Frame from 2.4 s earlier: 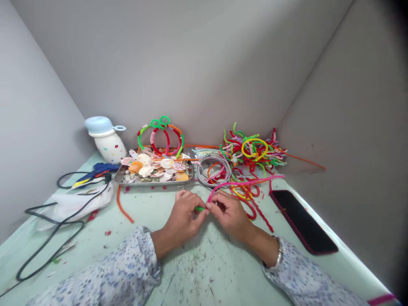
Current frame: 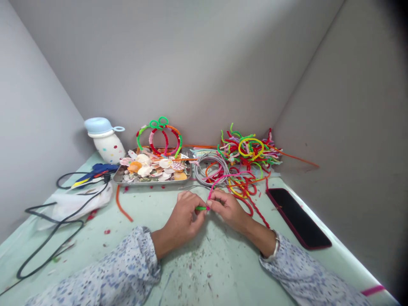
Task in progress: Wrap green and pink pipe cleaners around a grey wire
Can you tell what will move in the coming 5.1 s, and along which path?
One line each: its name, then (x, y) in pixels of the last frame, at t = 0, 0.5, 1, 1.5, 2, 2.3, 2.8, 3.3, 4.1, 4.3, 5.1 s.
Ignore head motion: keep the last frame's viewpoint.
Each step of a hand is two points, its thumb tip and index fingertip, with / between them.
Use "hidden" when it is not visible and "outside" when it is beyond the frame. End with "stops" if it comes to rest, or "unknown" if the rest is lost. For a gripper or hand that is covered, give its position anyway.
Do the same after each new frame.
pink pipe cleaner: (219, 179) (213, 180) (211, 180) (206, 176) (206, 180) (206, 181) (206, 182) (208, 186) (214, 186) stops
grey wire with green wrapping: (202, 208) (202, 209) (201, 208) (198, 202) stops
left hand: (204, 211)/(207, 213) (205, 213)/(206, 215) (207, 210)/(206, 213) (200, 204)/(203, 203) stops
right hand: (208, 201)/(213, 209) (207, 202)/(212, 210) (207, 201)/(210, 209) (208, 204)/(205, 201) (207, 201)/(204, 200) (207, 201)/(205, 200) (207, 201)/(204, 200) (207, 202)/(204, 201) (206, 202)/(206, 204) (207, 202)/(205, 204) (208, 199)/(208, 207)

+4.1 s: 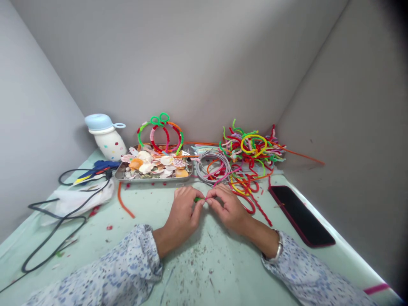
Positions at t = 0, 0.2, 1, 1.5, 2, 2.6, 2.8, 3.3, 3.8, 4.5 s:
pink pipe cleaner: (215, 184) (216, 184) (215, 184) (210, 199) (212, 189) (208, 215) (211, 221) (213, 218) (215, 221) (218, 223)
left hand: (203, 201)/(204, 202) (202, 200)/(205, 200) (203, 200)/(205, 201) (204, 201)/(206, 201) (201, 197)/(205, 198) (198, 193)/(201, 195) (197, 193)/(200, 195) (200, 197)/(204, 199) stops
right hand: (208, 200)/(207, 201) (208, 199)/(207, 202) (209, 197)/(209, 204) (210, 196)/(210, 205) (217, 193)/(215, 195) (210, 211)/(216, 222) (217, 212)/(219, 225) (210, 199)/(205, 197) (212, 201)/(204, 200) (211, 202)/(205, 201)

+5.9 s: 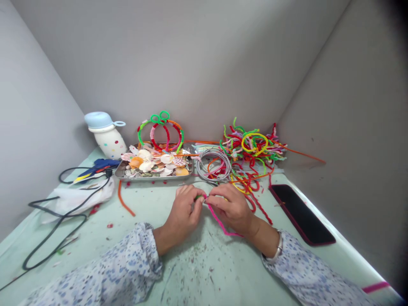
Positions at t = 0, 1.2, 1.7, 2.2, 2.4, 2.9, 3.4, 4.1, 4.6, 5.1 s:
pink pipe cleaner: (219, 223) (226, 216) (227, 213) (236, 210) (236, 210) (236, 210) (238, 208) stops

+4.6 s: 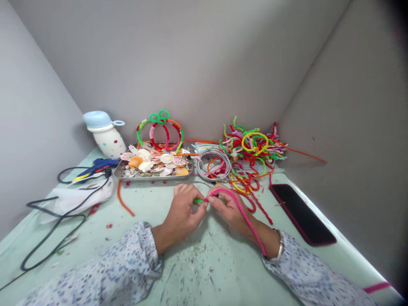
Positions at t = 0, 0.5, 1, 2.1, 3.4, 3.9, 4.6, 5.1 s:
pink pipe cleaner: (240, 208) (239, 207) (240, 206) (231, 184) (211, 176) (210, 182) stops

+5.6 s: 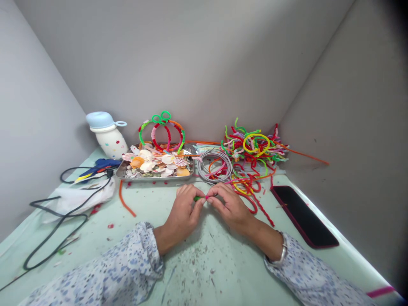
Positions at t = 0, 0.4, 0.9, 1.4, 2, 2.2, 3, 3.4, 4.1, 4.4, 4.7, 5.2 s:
pink pipe cleaner: (214, 186) (210, 194) (209, 197) (210, 198) (210, 200) (210, 200) (212, 187) (207, 197) (205, 220) (210, 213) (212, 216) (215, 219)
grey wire with green wrapping: (200, 198) (201, 198) (201, 199) (201, 198) (202, 198) (201, 198) (200, 195) (195, 191) (193, 190) (197, 193) (199, 196) (199, 197)
left hand: (204, 199)/(205, 201) (205, 199)/(206, 201) (205, 199)/(206, 202) (206, 200)/(206, 202) (205, 200)/(207, 202) (205, 199)/(206, 202) (202, 196)/(205, 198) (196, 192)/(200, 193) (195, 190)/(199, 192) (201, 195)/(204, 198) (203, 196)/(206, 200) (204, 197)/(206, 199)
right hand: (209, 198)/(207, 198) (210, 198)/(208, 198) (209, 198)/(209, 201) (211, 197)/(210, 199) (211, 197)/(209, 201) (210, 196)/(209, 200) (217, 193)/(213, 196) (208, 202)/(202, 197) (217, 218)/(209, 221) (217, 196)/(210, 191) (213, 203)/(203, 202) (214, 202)/(207, 200)

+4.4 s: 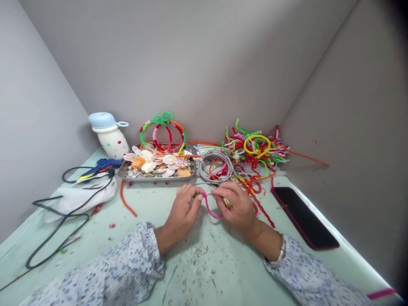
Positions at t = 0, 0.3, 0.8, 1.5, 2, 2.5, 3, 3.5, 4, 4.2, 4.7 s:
pink pipe cleaner: (211, 213) (212, 216) (216, 219) (224, 218) (227, 217) (237, 216) (239, 212) (241, 210) (239, 194) (238, 191) (231, 186)
grey wire with green wrapping: (198, 194) (200, 196) (200, 197) (202, 197) (202, 197) (202, 198) (202, 199) (201, 201) stops
left hand: (201, 195)/(205, 198) (204, 197)/(206, 200) (205, 197)/(207, 200) (205, 198)/(209, 200) (206, 199)/(208, 201) (206, 199)/(208, 201) (206, 200)/(208, 202) (208, 202)/(208, 205) (208, 203)/(207, 206) stops
right hand: (218, 197)/(211, 192) (214, 203)/(204, 202) (215, 202)/(208, 200) (214, 201)/(210, 198) (214, 201)/(211, 198) (213, 200)/(210, 199) (212, 198)/(211, 200) (212, 197)/(212, 202) stops

